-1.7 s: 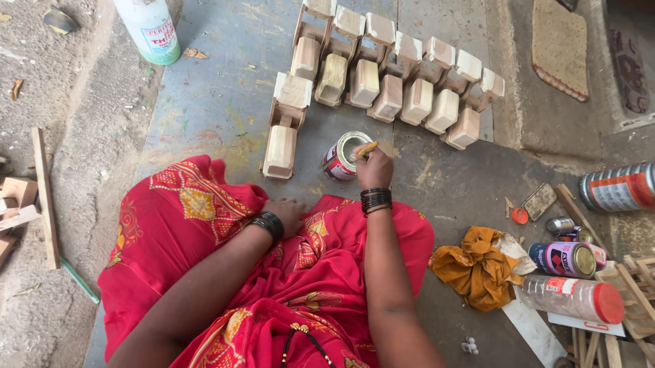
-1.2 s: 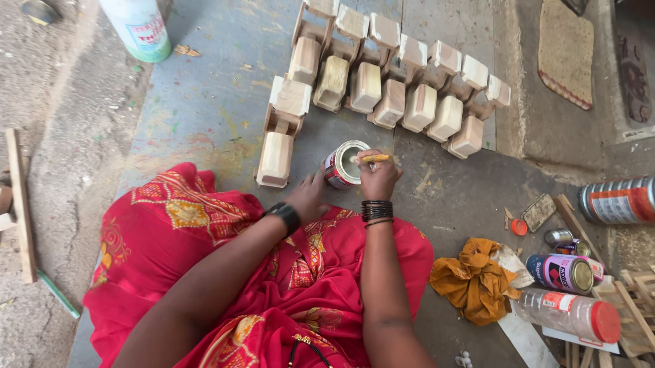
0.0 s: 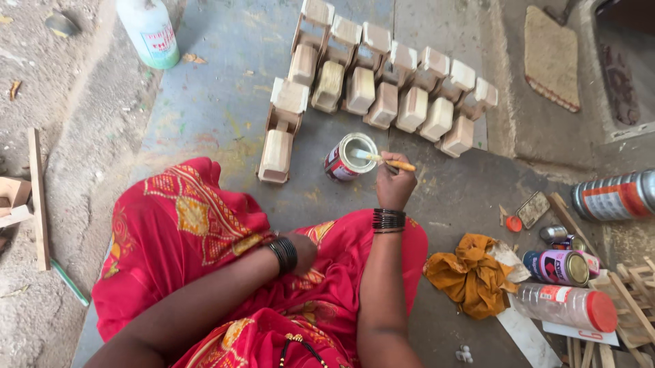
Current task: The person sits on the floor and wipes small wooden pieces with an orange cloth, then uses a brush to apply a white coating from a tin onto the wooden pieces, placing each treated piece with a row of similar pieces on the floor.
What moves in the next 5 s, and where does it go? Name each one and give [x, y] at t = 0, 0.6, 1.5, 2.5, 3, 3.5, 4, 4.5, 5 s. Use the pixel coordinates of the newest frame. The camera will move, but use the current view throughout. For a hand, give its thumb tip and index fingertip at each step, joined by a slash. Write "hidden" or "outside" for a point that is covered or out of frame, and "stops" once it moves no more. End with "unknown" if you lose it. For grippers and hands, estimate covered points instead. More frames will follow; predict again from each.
paintbrush with orange handle: [384, 160] [407, 168] [412, 177] [393, 177] [401, 181] [422, 186] [326, 157] [324, 151] [302, 169]
small wooden toy vehicle body: [281, 130] [281, 130] [288, 124] [272, 112] [276, 114] [277, 128] [269, 132] stops
left hand: [303, 262]/[303, 257] [306, 254]/[307, 249] [282, 176]/[265, 137] [267, 128]/[237, 113] [273, 130]/[243, 122] [267, 129]/[247, 122] [250, 124]/[232, 109] stops
right hand: [383, 163]/[386, 157] [409, 169]/[413, 167] [420, 181]/[424, 176] [390, 177]/[396, 172] [403, 180]/[406, 179] [434, 189]/[433, 189] [326, 166]/[328, 160] [321, 161]/[322, 155] [304, 181]/[302, 173]

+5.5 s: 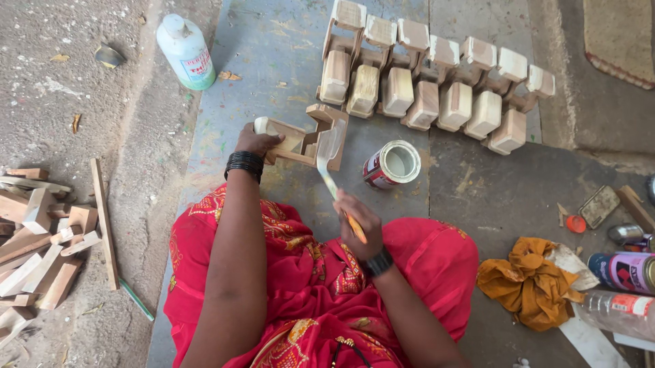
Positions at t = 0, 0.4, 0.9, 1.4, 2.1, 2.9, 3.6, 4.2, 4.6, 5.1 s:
paintbrush with orange handle: [340, 199] [354, 191] [345, 203] [349, 151] [334, 145] [375, 141] [366, 144] [352, 194] [354, 200] [361, 198]
left hand: [286, 135]/[266, 124] [285, 135]/[266, 126] [281, 137]/[265, 131] [273, 139]/[261, 131] [277, 140]/[261, 126] [278, 137]/[266, 129] [279, 138]/[263, 132] [278, 138]/[267, 138] stops
right hand: [344, 203]/[342, 198] [354, 195]/[355, 190] [337, 210]/[339, 206] [348, 160]/[350, 153] [336, 150]/[340, 143] [388, 145]/[388, 144] [361, 150]/[362, 142] [354, 197]/[353, 188] [357, 196]/[357, 189] [362, 196]/[362, 189]

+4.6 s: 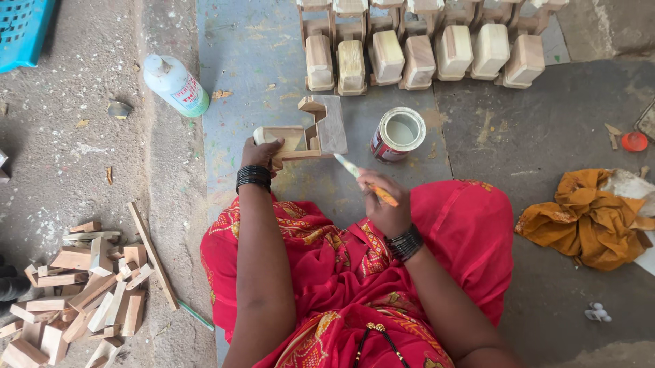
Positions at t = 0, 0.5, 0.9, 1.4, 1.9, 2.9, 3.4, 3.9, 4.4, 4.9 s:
paintbrush with orange handle: [365, 180] [373, 176] [363, 174] [434, 131] [462, 151] [361, 171] [375, 149] [380, 135] [369, 143] [390, 127]
small wooden toy vehicle body: [302, 135] [301, 133] [305, 133] [313, 130] [319, 130] [324, 123] stops
left hand: [283, 138]/[269, 139] [284, 138]/[273, 140] [289, 135]/[269, 130] [307, 133]/[276, 118] [312, 138]/[280, 115] [320, 134]/[289, 107] stops
right hand: [368, 175]/[366, 168] [373, 173]/[372, 166] [357, 182]/[357, 176] [429, 131]/[429, 127] [462, 153]/[466, 146] [362, 177]/[357, 168] [374, 148]/[374, 141] [371, 137]/[373, 132] [372, 137]/[371, 133] [384, 130]/[387, 122]

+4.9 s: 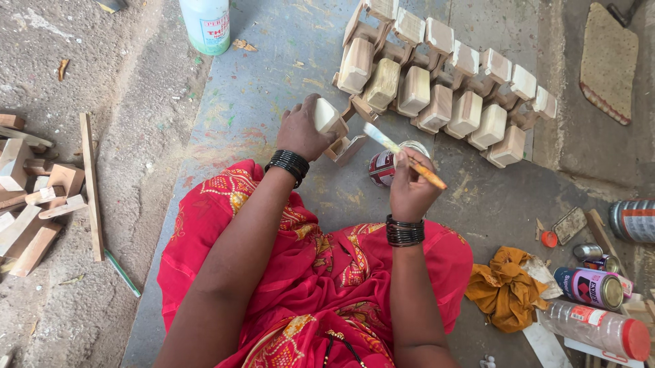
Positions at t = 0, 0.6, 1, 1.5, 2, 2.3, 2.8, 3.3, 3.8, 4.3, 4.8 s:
paintbrush with orange handle: [404, 156] [396, 155] [385, 157] [397, 157] [396, 158] [393, 161] [400, 159] [398, 172] [395, 166] [402, 160] [384, 165]
right hand: [398, 157]/[403, 151] [389, 158]/[392, 150] [383, 165]/[384, 157] [392, 161]/[392, 152] [389, 161]/[391, 154] [391, 165]/[393, 158] [393, 162]/[394, 153] [394, 173]/[395, 168] [395, 168]/[396, 164] [399, 172]/[395, 165] [388, 175]/[379, 165]

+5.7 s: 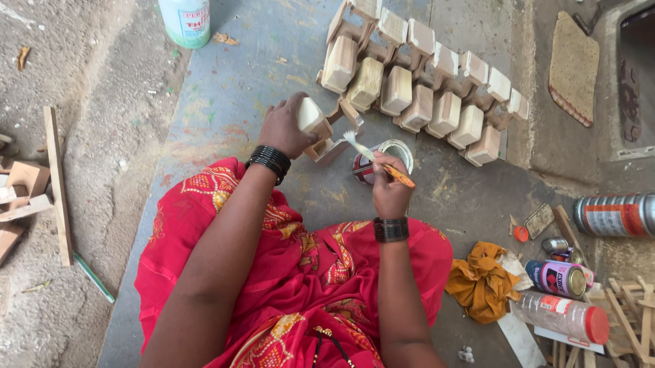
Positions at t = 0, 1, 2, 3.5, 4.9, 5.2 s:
paintbrush with orange handle: [380, 160] [343, 194] [365, 180] [402, 162] [422, 181] [416, 183]
small wooden toy vehicle body: [329, 125] [332, 122] [329, 119] [314, 125] [300, 127] [299, 124]
left hand: [316, 136]/[306, 96] [327, 138]/[312, 94] [321, 131]/[301, 90] [302, 131]/[284, 92] [283, 130]/[263, 95] [285, 128]/[266, 91]
right hand: [378, 166]/[380, 161] [349, 194]/[346, 188] [367, 182]/[367, 177] [394, 166]/[397, 162] [416, 181]/[421, 178] [409, 183]/[413, 178]

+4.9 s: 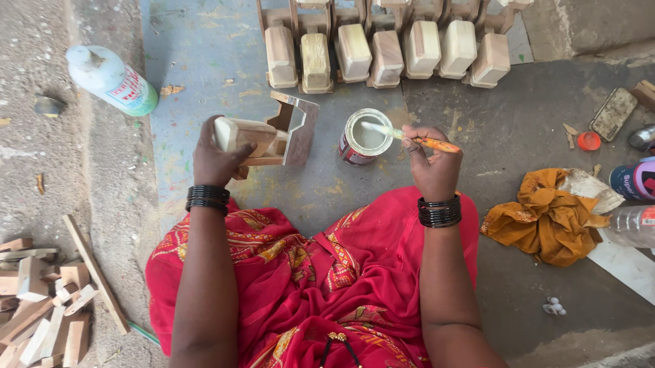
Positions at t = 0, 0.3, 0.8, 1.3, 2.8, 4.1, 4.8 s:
paintbrush with orange handle: [411, 137] [408, 142] [413, 159] [407, 157] [413, 137] [355, 120] [365, 113]
small wooden toy vehicle body: [268, 136] [267, 134] [275, 134] [277, 151] [272, 143] [284, 140] [289, 137]
left hand: [251, 148]/[222, 123] [254, 144]/[223, 118] [260, 147]/[228, 110] [254, 149]/[223, 134] [233, 171]/[231, 138] [251, 162]/[244, 136] [258, 156]/[252, 132]
right hand: [405, 140]/[409, 134] [400, 144]/[402, 138] [411, 163]/[408, 155] [403, 158]/[404, 154] [435, 137]/[434, 136] [368, 111]/[371, 109] [375, 109]/[379, 107]

